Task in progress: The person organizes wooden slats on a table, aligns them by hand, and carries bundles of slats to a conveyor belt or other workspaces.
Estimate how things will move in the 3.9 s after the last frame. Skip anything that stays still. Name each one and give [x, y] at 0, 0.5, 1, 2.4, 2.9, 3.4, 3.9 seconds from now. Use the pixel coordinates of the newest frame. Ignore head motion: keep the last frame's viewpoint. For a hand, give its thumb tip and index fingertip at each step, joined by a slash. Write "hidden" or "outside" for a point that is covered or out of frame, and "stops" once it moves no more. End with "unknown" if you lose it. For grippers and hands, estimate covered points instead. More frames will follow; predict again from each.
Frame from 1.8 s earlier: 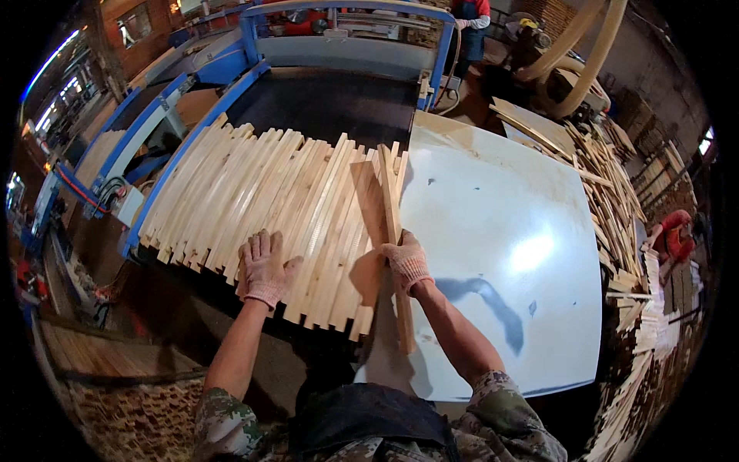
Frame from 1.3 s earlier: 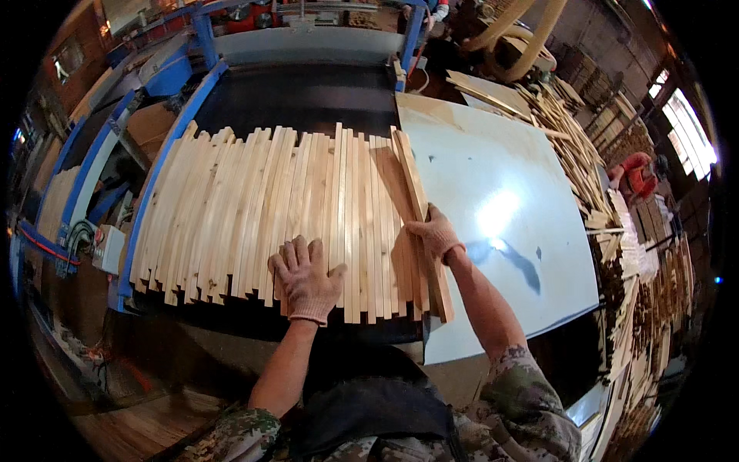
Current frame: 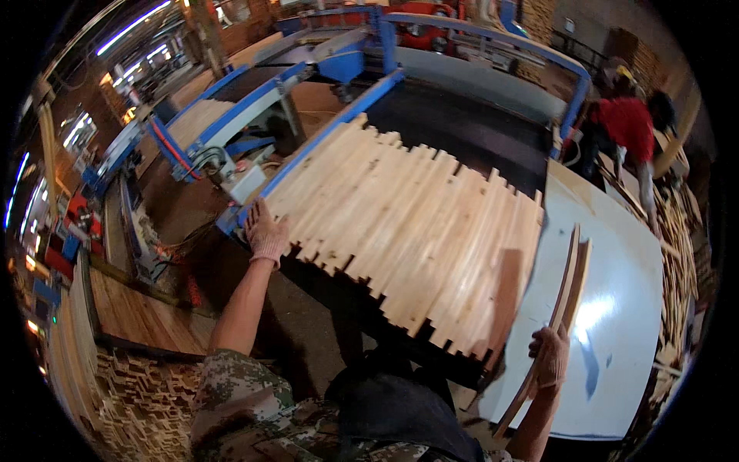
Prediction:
single brownish wooden slat: [552, 329] [431, 355] [379, 394] outside outside outside outside
single pale wooden slat: [568, 318] [504, 308] [473, 349] hidden hidden hidden hidden
left hand: [287, 216]/[258, 197] [217, 184]/[203, 165] [223, 264]/[245, 273] [413, 355]/[409, 349] [444, 397]/[444, 392] [445, 379]/[446, 374] [445, 408]/[442, 405]
right hand: [548, 329]/[546, 327] [455, 352]/[451, 346] [406, 387]/[407, 387] outside outside outside outside

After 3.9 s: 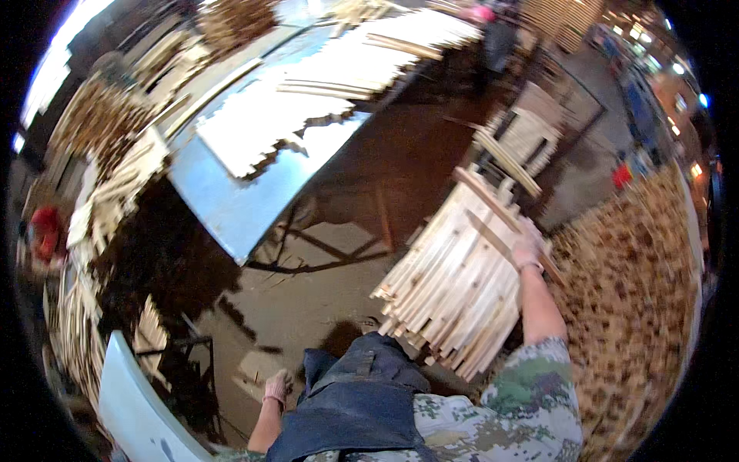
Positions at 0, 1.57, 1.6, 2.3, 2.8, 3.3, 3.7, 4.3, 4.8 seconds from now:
bundle of pale slats with one orange slat: [254, 127] [254, 127] [254, 127] [254, 127] [254, 127] [264, 121] [263, 126] [266, 184] [274, 193]
left hand: [286, 364]/[287, 370] [254, 347]/[256, 352] [253, 345]/[255, 350] [232, 238]/[235, 247] [239, 194]/[237, 202] [244, 182]/[235, 190] [255, 195]/[244, 188] [249, 253]/[243, 257] [240, 239]/[245, 246]
right hand: [530, 240]/[528, 228] [360, 267]/[371, 259] [359, 261]/[370, 252] [355, 128]/[376, 124] [351, 135]/[371, 137] [338, 121]/[352, 109] [320, 116]/[340, 108] [347, 189]/[369, 180] [307, 170]/[318, 148]

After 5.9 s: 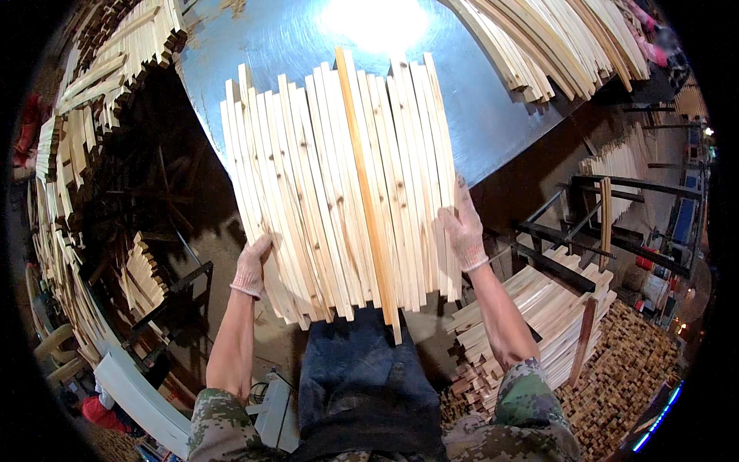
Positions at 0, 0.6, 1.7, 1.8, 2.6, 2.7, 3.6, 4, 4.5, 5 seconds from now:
bundle of pale slats with one orange slat: [341, 194] [353, 225] [201, 269] [198, 304] [208, 396] [204, 400] [202, 410] [204, 411] [202, 416] [206, 417]
left hand: [268, 235]/[272, 228] [283, 275]/[286, 264] [249, 401]/[239, 377] [252, 413]/[242, 391] [236, 434]/[245, 418] [230, 436]/[241, 423] [236, 442]/[245, 442] [239, 440]/[243, 445] [233, 438]/[234, 444] [219, 432]/[215, 433]
right hand: [441, 209]/[458, 175] [438, 240]/[436, 224] [340, 192]/[318, 161] [293, 237]/[273, 198] [165, 377]/[168, 366] [161, 383]/[163, 371] [162, 397]/[158, 383] [161, 394]/[148, 369] [159, 397]/[143, 387] [177, 415]/[172, 412]

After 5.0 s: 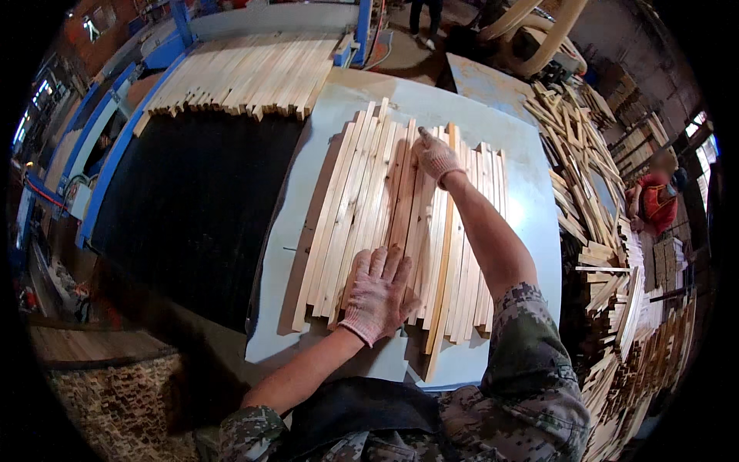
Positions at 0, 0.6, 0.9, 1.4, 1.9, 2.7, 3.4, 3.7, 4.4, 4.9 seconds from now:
bundle of pale slats with one orange slat: [404, 228] [404, 228] [404, 228] [404, 228] [413, 231] [404, 242] [432, 280] stops
single pale wooden slat: [406, 225] [401, 225] [423, 226] [277, 211] [313, 215] hidden hidden hidden hidden hidden
left hand: [415, 298]/[402, 255] [415, 297]/[396, 249] [413, 286]/[406, 253] [274, 233]/[274, 205] [317, 227]/[303, 217] [348, 235]/[323, 223] [409, 225]/[374, 194] [415, 220]/[378, 191] [409, 224]/[373, 196] [403, 227]/[368, 204]
right hand: [421, 143]/[422, 128] [408, 123]/[423, 116] [465, 99]/[474, 84] [502, 232]/[513, 227] [499, 223]/[498, 234] [500, 209]/[505, 222] [530, 182]/[541, 181] [530, 175]/[535, 180] [523, 175]/[536, 175] [524, 171]/[533, 171]

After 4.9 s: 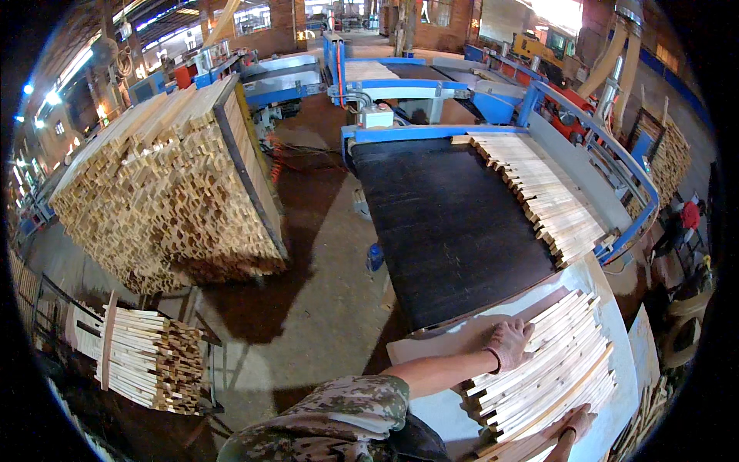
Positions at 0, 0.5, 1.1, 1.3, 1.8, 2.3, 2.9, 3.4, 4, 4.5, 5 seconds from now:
left hand: [529, 354]/[528, 324] [527, 356]/[528, 325] [526, 355]/[527, 325] [524, 353]/[523, 325] [514, 349]/[513, 322] [513, 347]/[512, 319] [510, 348]/[510, 319] [506, 346]/[508, 316] stops
right hand: [592, 405]/[595, 412] [590, 409]/[591, 416] [589, 411]/[589, 418] [586, 406]/[591, 415] [578, 403]/[580, 412] [577, 401]/[581, 411] [575, 402]/[581, 411] [573, 400]/[579, 409] stops

